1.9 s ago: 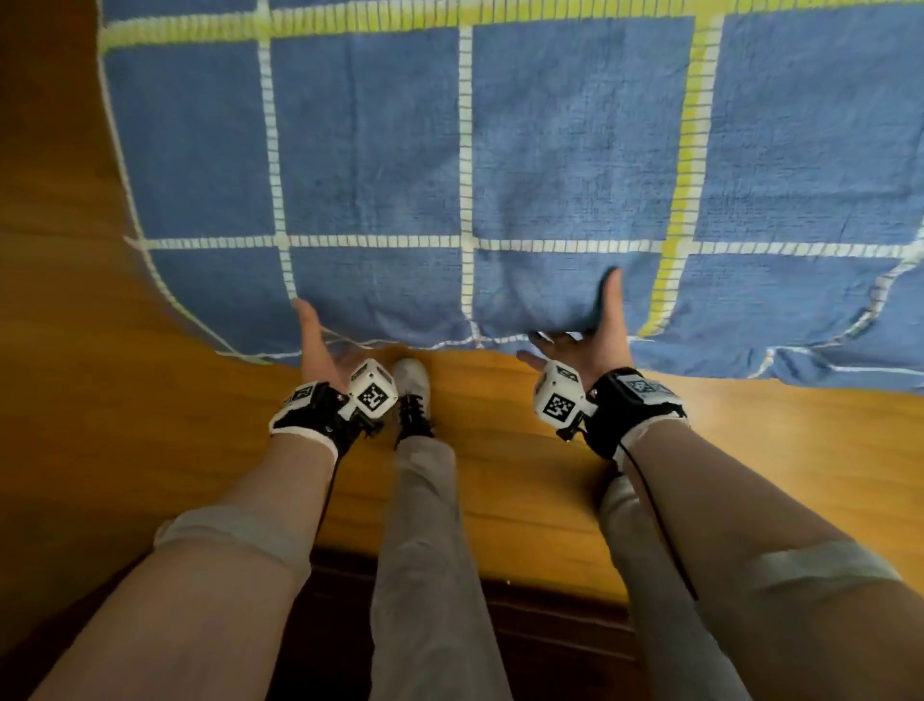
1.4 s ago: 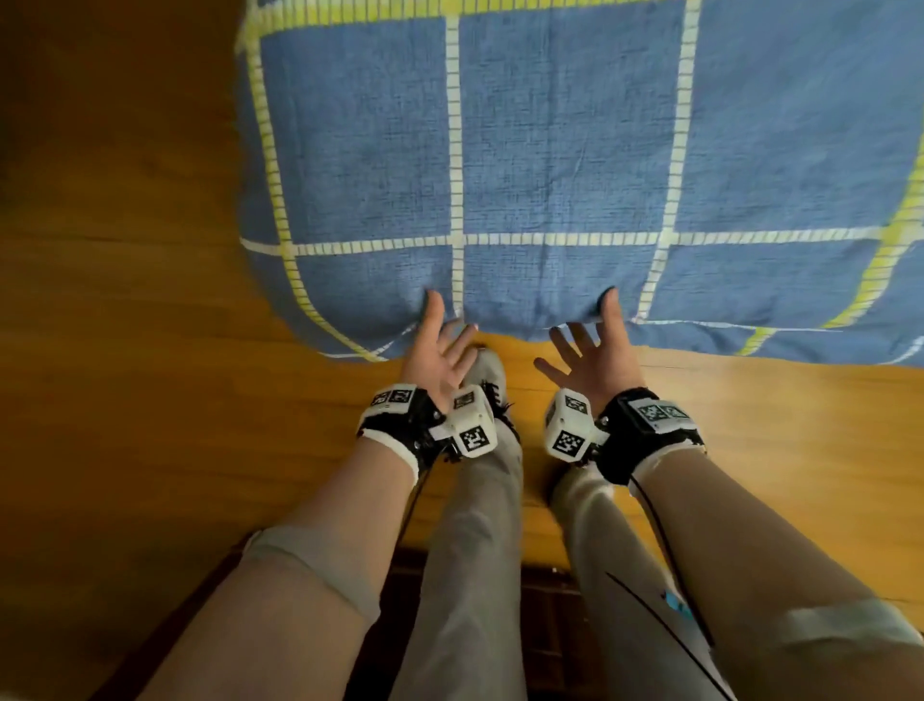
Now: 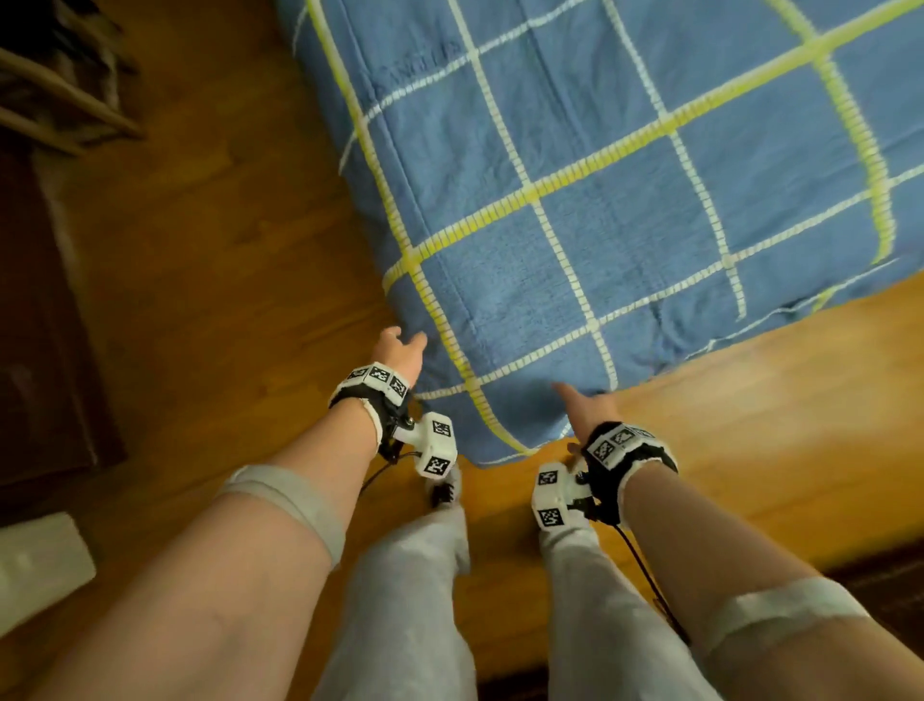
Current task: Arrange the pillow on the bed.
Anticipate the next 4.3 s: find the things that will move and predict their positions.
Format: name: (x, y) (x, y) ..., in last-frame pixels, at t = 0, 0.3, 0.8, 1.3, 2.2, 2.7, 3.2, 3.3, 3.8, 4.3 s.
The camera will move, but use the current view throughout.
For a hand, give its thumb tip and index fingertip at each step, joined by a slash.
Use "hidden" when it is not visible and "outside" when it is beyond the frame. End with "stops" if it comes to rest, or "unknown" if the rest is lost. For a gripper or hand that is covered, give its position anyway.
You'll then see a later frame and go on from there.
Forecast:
left hand: (422, 333)/(402, 331) (424, 307)/(379, 274) (396, 333)/(416, 263) (397, 235)/(398, 244) (177, 133)/(194, 110) outside outside outside outside outside
right hand: (549, 370)/(587, 391) (498, 367)/(554, 392) (424, 401)/(503, 414) (442, 346)/(428, 361) (287, 296)/(347, 300) outside outside outside outside outside

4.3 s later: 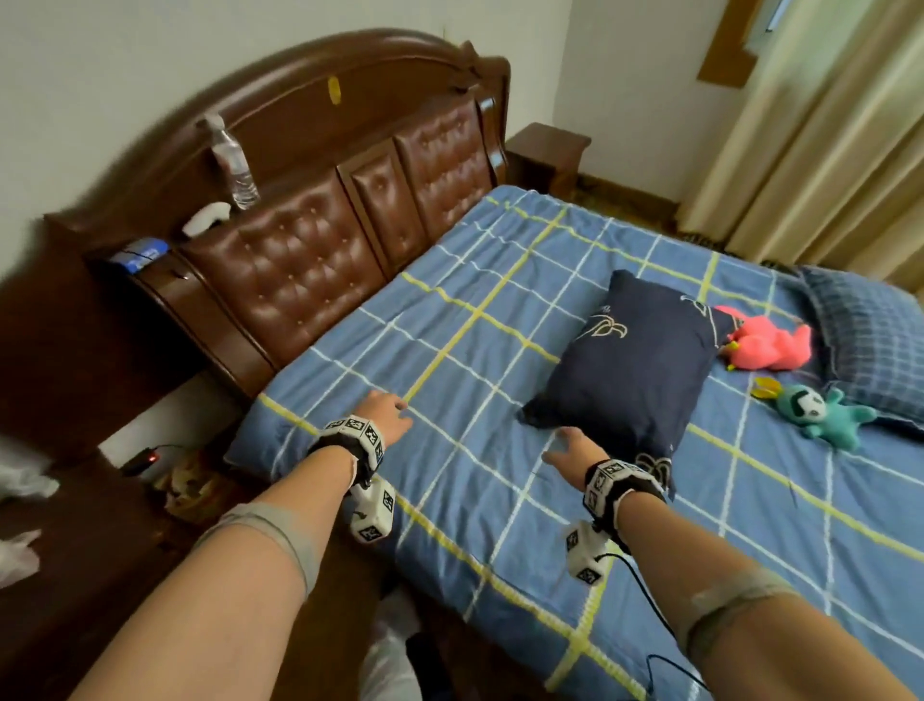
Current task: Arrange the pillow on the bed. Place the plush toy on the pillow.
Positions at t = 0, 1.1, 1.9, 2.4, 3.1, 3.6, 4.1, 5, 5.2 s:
navy blue pillow: (632, 369) (639, 363) (571, 370) (534, 399) (540, 404) (529, 411) (519, 434) (528, 422) (547, 408)
left hand: (408, 420)/(401, 409) (594, 349)/(575, 340) (520, 350)/(510, 348) (469, 396)/(446, 401) (491, 354)/(491, 386) (529, 312)/(526, 335) (572, 329)/(565, 354) (519, 342)/(516, 369) (528, 362)/(524, 393)
right hand: (543, 458)/(561, 434) (637, 384)/(679, 402) (569, 410)/(575, 409) (545, 459)/(559, 476) (530, 395)/(529, 412) (579, 357)/(594, 392) (574, 357)/(570, 382) (556, 381)/(547, 398) (531, 383)/(516, 397)

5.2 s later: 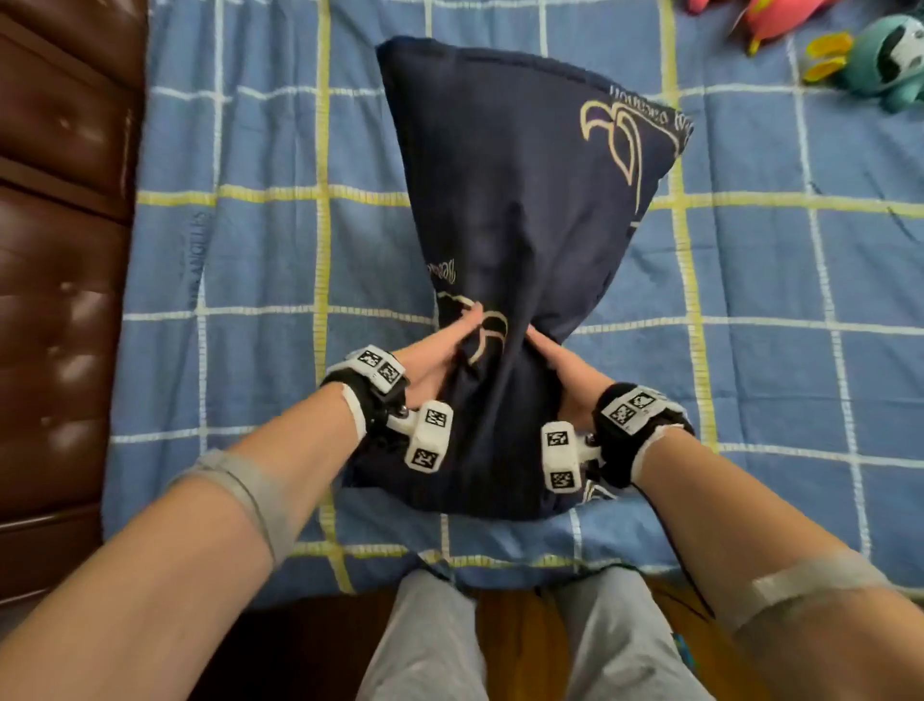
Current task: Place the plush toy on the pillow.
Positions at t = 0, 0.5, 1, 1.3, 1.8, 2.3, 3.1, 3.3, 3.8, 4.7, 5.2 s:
navy blue pillow: (513, 282) (506, 272) (498, 289) (485, 291) (197, 205) (171, 291) (157, 289) stops
left hand: (492, 310)/(509, 352) (480, 389)/(502, 419) (489, 388)/(492, 410) (415, 382)/(415, 374) outside/(26, 337) (28, 410)/outside (396, 300)/(393, 300) (799, 230)/(740, 221) outside outside outside
right hand: (514, 334)/(495, 360) (518, 386)/(495, 401) (521, 395)/(523, 389) (478, 401)/(481, 374) (107, 375)/(107, 355) (131, 417)/(200, 391) (670, 264)/(720, 212) outside outside outside outside

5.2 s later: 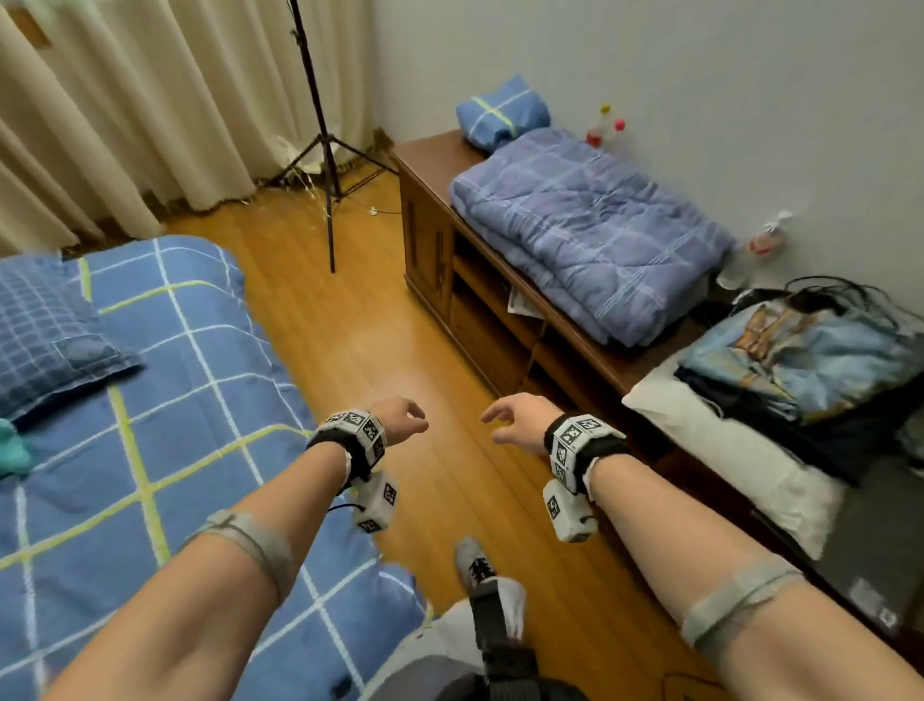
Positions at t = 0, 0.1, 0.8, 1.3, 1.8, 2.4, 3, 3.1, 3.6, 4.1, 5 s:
blue checked pillow: (51, 340) (51, 340) (51, 340) (51, 340) (51, 340) (51, 340) (51, 340) (51, 340) outside outside outside
left hand: (428, 426)/(421, 424) (428, 368)/(421, 370) (202, 163)/(199, 173) (115, 111)/(116, 123) (2, 88)/(1, 101) outside/(7, 142) outside outside outside outside outside
right hand: (491, 441)/(482, 425) (490, 366)/(480, 355) (258, 140)/(252, 142) (159, 94)/(153, 101) (44, 74)/(41, 84) outside outside outside outside outside outside

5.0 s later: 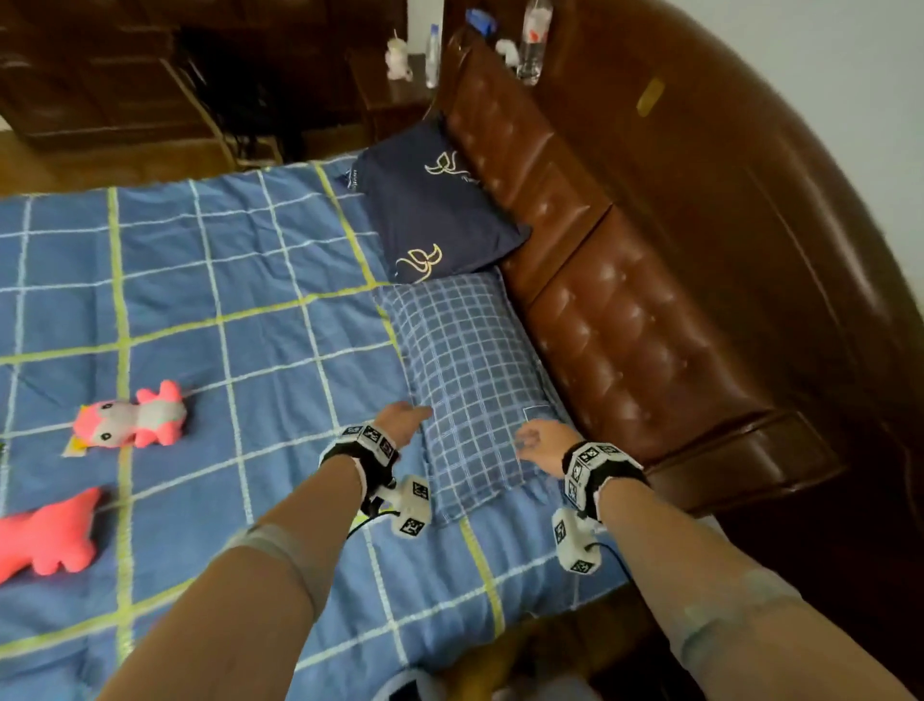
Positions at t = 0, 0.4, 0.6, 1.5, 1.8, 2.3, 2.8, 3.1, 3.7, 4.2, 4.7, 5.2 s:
blue checked pillow: (469, 387) (488, 367) (473, 367) (476, 395) (476, 398) (462, 398) (447, 399) (483, 381) (498, 360) (518, 348) stops
left hand: (432, 407)/(423, 414) (449, 384)/(436, 401) (465, 390)/(475, 414) (437, 309)/(444, 336) (453, 289)/(453, 311) (453, 361)/(449, 387) (481, 368)/(489, 393) (511, 344)/(512, 370) (519, 378)/(508, 389) (413, 417)/(396, 420) (114, 581)/(110, 577) outside
right hand: (516, 453)/(514, 439) (534, 364)/(550, 377) (510, 382)/(511, 400) (483, 306)/(487, 319) (459, 293)/(455, 314) (489, 343)/(488, 362) (496, 381)/(503, 383) (539, 357)/(546, 346) (549, 377)/(563, 346) (456, 429)/(458, 428) (221, 512)/(224, 488) (66, 488)/(84, 460)

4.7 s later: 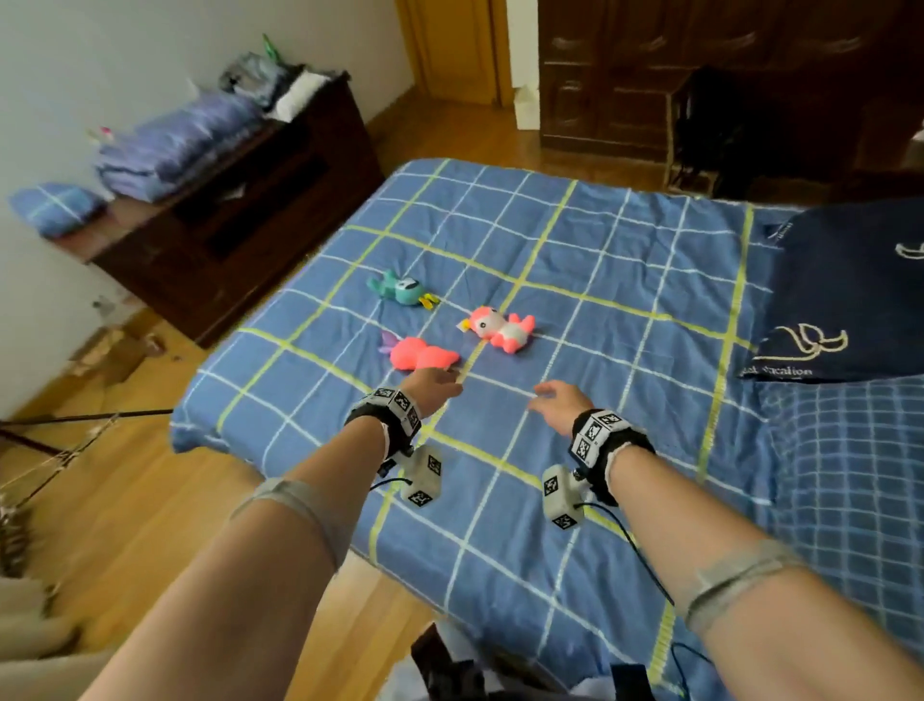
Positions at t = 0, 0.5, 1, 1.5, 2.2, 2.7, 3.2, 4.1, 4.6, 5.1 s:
blue checked pillow: (855, 499) (855, 499) (855, 499) (855, 499) (855, 499) (855, 499) (855, 499) (855, 499) (848, 534) (799, 463)
teal plush toy with yellow ears: (401, 290) (401, 290) (401, 290) (397, 289) (445, 303) (648, 420) (751, 465) (653, 437) (737, 407) (737, 407)
pink plush rabbit with purple ears: (420, 356) (420, 356) (420, 360) (473, 333) (494, 340) (712, 477) (823, 561) (715, 479) (793, 457) (793, 457)
pink and white plush unicorn: (498, 328) (498, 328) (498, 328) (503, 318) (530, 348) (771, 528) stops
left hand: (463, 394)/(459, 393) (387, 321)/(383, 316) (397, 309)/(396, 299) (412, 300)/(411, 277) (458, 302)/(446, 310) (665, 427)/(640, 426) (738, 464)/(721, 435) (642, 448)/(622, 432) (841, 478)/(801, 475) (813, 431)/(809, 434)
right hand: (527, 405)/(534, 394) (462, 337)/(475, 329) (407, 348)/(428, 333) (462, 333)/(475, 316) (481, 339)/(513, 327) (696, 486)/(739, 489) (788, 563)/(802, 580) (681, 478)/(714, 504) (891, 520)/outside outside

